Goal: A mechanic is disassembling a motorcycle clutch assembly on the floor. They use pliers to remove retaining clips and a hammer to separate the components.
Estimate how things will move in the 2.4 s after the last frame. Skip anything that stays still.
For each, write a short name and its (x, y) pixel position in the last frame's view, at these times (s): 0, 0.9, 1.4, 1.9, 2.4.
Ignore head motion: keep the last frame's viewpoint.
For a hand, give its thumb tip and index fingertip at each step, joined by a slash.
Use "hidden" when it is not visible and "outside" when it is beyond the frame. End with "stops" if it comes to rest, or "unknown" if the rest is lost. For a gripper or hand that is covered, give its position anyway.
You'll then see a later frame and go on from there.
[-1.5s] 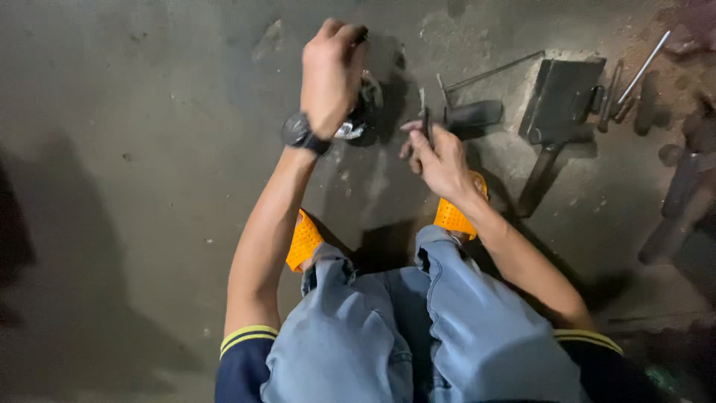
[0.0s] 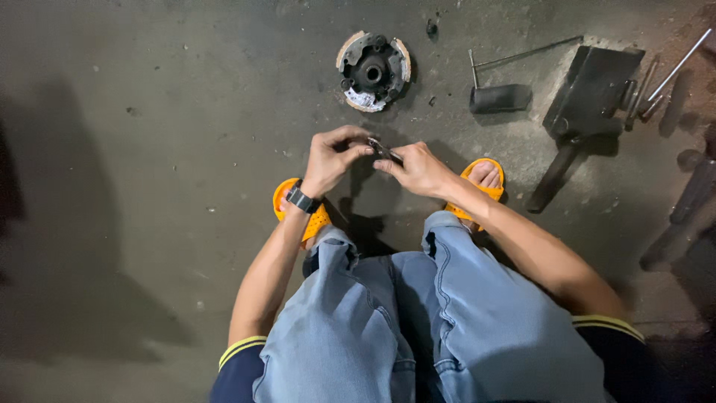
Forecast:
round metal clutch assembly: (374, 73) (373, 66) (375, 58) (380, 54) (379, 50)
metal pliers: (386, 152) (415, 114) (430, 114) (460, 81) (453, 122)
left hand: (374, 148)/(372, 135) (332, 72)/(334, 67) (385, 82)/(384, 79) (400, 71)/(394, 61) (412, 72)/(417, 60)
right hand: (376, 160)/(397, 175) (409, 115)/(397, 123) (419, 121)/(407, 131) (456, 92)/(436, 94) (437, 135)/(430, 141)

